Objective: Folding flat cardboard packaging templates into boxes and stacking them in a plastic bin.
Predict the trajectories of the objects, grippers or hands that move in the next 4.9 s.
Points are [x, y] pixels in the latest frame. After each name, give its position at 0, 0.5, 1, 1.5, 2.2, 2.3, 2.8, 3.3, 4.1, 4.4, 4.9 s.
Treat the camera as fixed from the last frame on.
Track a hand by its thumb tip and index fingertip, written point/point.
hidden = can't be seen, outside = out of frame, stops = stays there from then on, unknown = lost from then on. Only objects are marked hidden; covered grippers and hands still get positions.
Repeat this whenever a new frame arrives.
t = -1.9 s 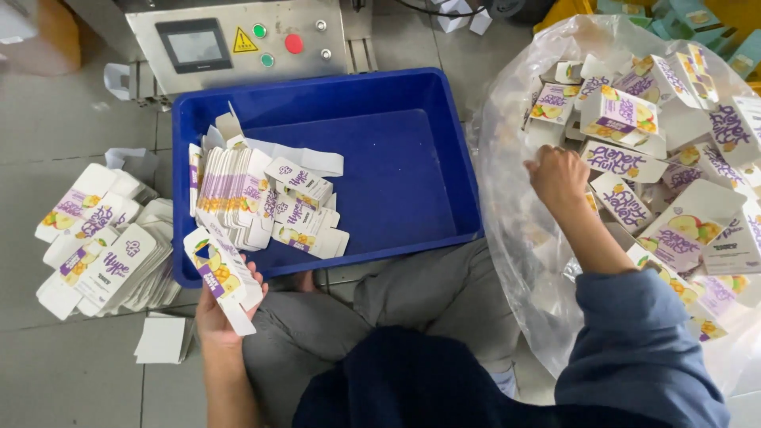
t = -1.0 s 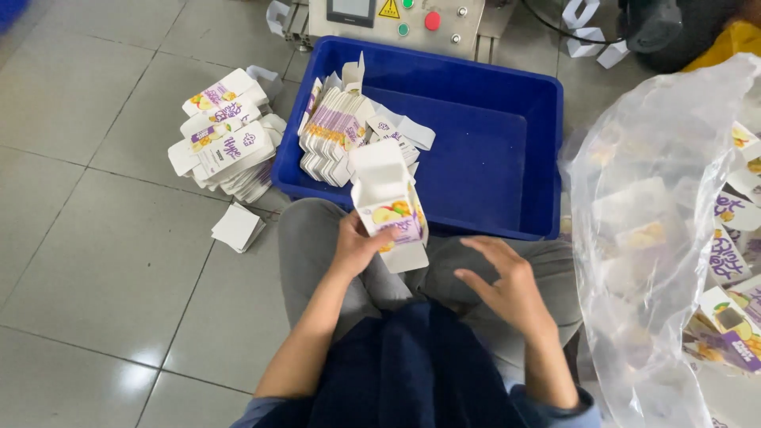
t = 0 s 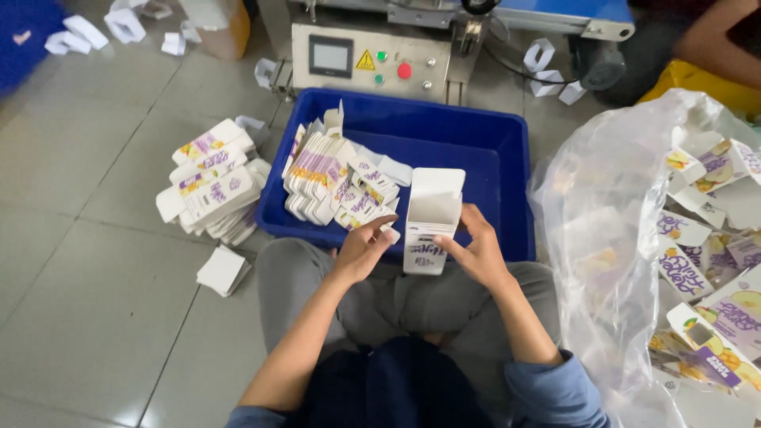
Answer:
white and purple Hype carton: [430, 224] [421, 199] [415, 221] [411, 231] [411, 217] [412, 216] [410, 216] [405, 213] [405, 219] [402, 217] [403, 225]
left hand: [395, 233]/[395, 215] [420, 200]/[410, 168] [413, 203]/[412, 194] [411, 203]/[399, 185] [414, 237]/[406, 190] [414, 238]/[406, 191] [412, 238]/[405, 192] [409, 236]/[401, 191] [409, 233]/[397, 191] [408, 232]/[395, 194] [410, 240]/[400, 201]
right hand: [431, 242]/[439, 210] [427, 184]/[429, 167] [423, 199]/[431, 204] [419, 207]/[427, 197] [419, 203]/[423, 192] [424, 198]/[423, 190] [424, 195]/[421, 191] [420, 199]/[414, 187] [429, 202]/[426, 196] [424, 201]/[420, 195] [418, 209]/[420, 205]

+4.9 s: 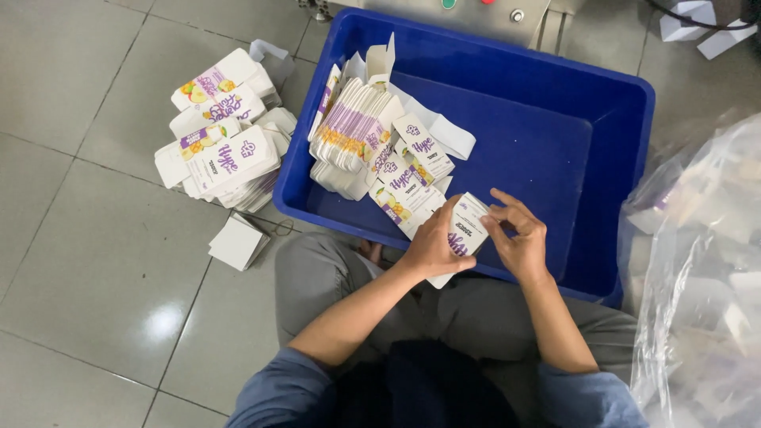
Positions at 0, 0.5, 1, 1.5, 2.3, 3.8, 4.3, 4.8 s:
white and purple Hype carton: [461, 234] [487, 240] [441, 209] [487, 224] [479, 221] [491, 216] [373, 159] [390, 156]
stack of white insert cards: [237, 243] [237, 243] [237, 243] [237, 243] [247, 222] hidden [472, 216] [472, 213]
left hand: [469, 256]/[459, 198] [484, 218]/[473, 187] [436, 201]/[411, 180] [327, 224]/[309, 198] [258, 247]/[225, 208] [486, 227]/[479, 179] [416, 173]/[389, 151] [417, 175]/[391, 151]
right hand: [486, 217]/[489, 213] [525, 200]/[512, 195] [468, 237]/[461, 208] [487, 248]/[510, 216] [483, 248]/[515, 219] [467, 234]/[507, 181] [458, 218]/[492, 195] [461, 216]/[494, 190]

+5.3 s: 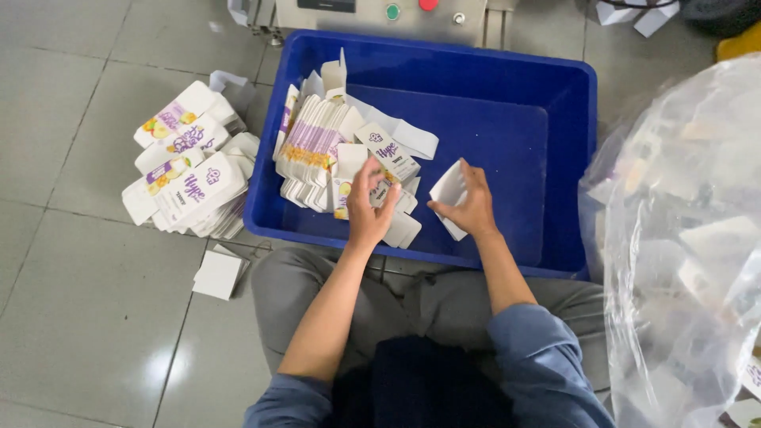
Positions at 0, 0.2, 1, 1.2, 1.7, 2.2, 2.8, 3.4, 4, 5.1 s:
stack of white insert cards: [449, 196] [420, 208] [411, 209] [411, 210] [413, 212] [462, 208] [478, 207] stops
white insert card: hidden hidden hidden hidden hidden [401, 200] [417, 212] [424, 206] [404, 195] [420, 202]
left hand: [398, 184]/[376, 160] [409, 185]/[425, 189] [385, 176]/[431, 200] [391, 180]/[436, 202] [400, 188]/[439, 199] [383, 179]/[429, 180] [408, 199]/[421, 198] [420, 208]/[420, 207] [409, 201]/[409, 210] [424, 208]/[415, 197]
right hand: [430, 207]/[461, 162] [408, 235]/[430, 171] [409, 242]/[428, 180] [407, 241]/[429, 181] [410, 242]/[433, 185] [453, 220]/[491, 193] [420, 245]/[426, 179] [439, 198]/[443, 191] [420, 218]/[415, 203] [438, 204]/[441, 195]

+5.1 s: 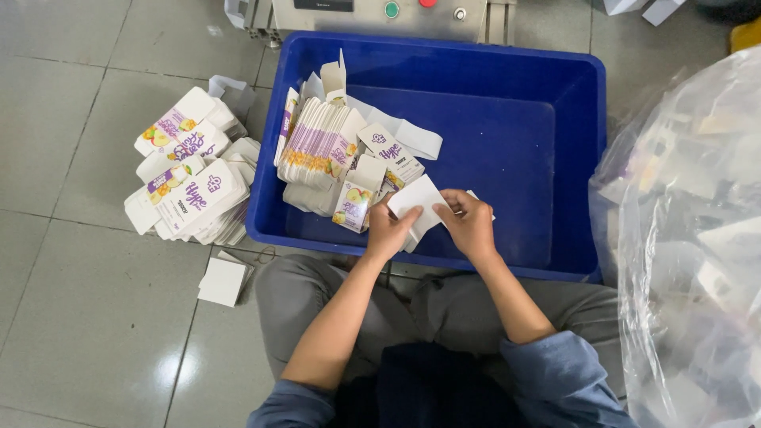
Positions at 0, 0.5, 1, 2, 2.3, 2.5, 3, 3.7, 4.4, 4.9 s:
stack of white insert cards: [478, 201] [478, 201] [478, 201] [478, 201] [466, 208] [462, 209] [448, 197] [465, 206] [458, 194] [418, 214]
white insert card: [419, 204] [406, 205] [410, 213] [526, 229] stops
left hand: [422, 211]/[414, 200] [407, 201]/[408, 207] [418, 207]/[413, 204] [383, 178]/[393, 174] [385, 178]/[394, 174] [386, 178]/[395, 174] [397, 184]/[400, 178] [378, 173]/[406, 181] [384, 173]/[409, 183] [398, 187]/[431, 196]
right hand: [436, 206]/[439, 197] [426, 215]/[417, 210] [428, 216]/[428, 210] [497, 206]/[511, 194] [452, 231]/[484, 201] [452, 232]/[481, 195] [437, 223]/[458, 189] [459, 218]/[483, 188] [453, 222]/[476, 179] [417, 251]/[421, 183]

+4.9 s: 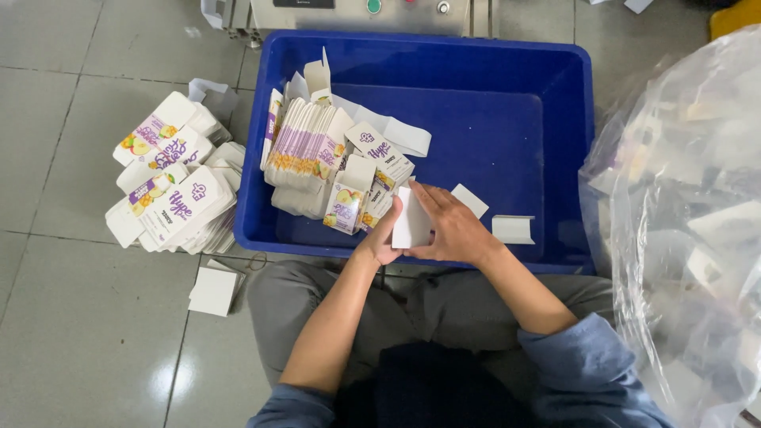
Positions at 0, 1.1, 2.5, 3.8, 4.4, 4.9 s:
stack of white insert cards: [411, 218] [467, 214] stops
white insert card: hidden [398, 216] [426, 198] [395, 196] [404, 201] [505, 211]
left hand: [390, 190]/[424, 197] [377, 186]/[418, 192] [419, 207]/[420, 196] [393, 197]/[391, 192] [401, 197]/[397, 190] [393, 182]/[378, 167]
right hand: [412, 254]/[413, 185] [415, 234]/[398, 207] [441, 198]/[445, 190] [404, 224]/[402, 204] [412, 215]/[413, 207] [523, 223]/[503, 200]

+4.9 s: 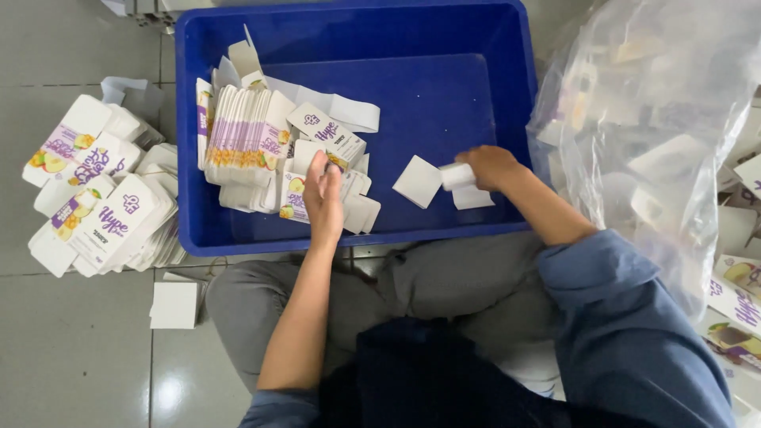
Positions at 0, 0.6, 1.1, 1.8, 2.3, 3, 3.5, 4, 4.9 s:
white and purple Hype carton: [297, 190] [297, 190] [322, 168] [337, 164] [344, 166] [369, 178] [385, 192] [377, 201] [449, 110]
white insert card: [457, 176] [471, 199] [473, 194] [475, 188] [476, 152] [414, 172] [420, 185] hidden hidden
left hand: [334, 165]/[318, 151] [228, 189]/[215, 183] [354, 205]/[301, 166] [355, 193]/[318, 162] [361, 198]/[324, 164] [387, 207]/[356, 173] [385, 201]/[371, 182] [389, 202]/[364, 189] [400, 202]/[357, 159]
right hand: [477, 185]/[456, 165] [341, 200]/[333, 176] [348, 171]/[334, 158] [481, 180]/[478, 176] [482, 151]/[475, 146] [423, 187]/[415, 160] [396, 205]/[397, 190] [373, 224]/[389, 215] [450, 134]/[448, 119]

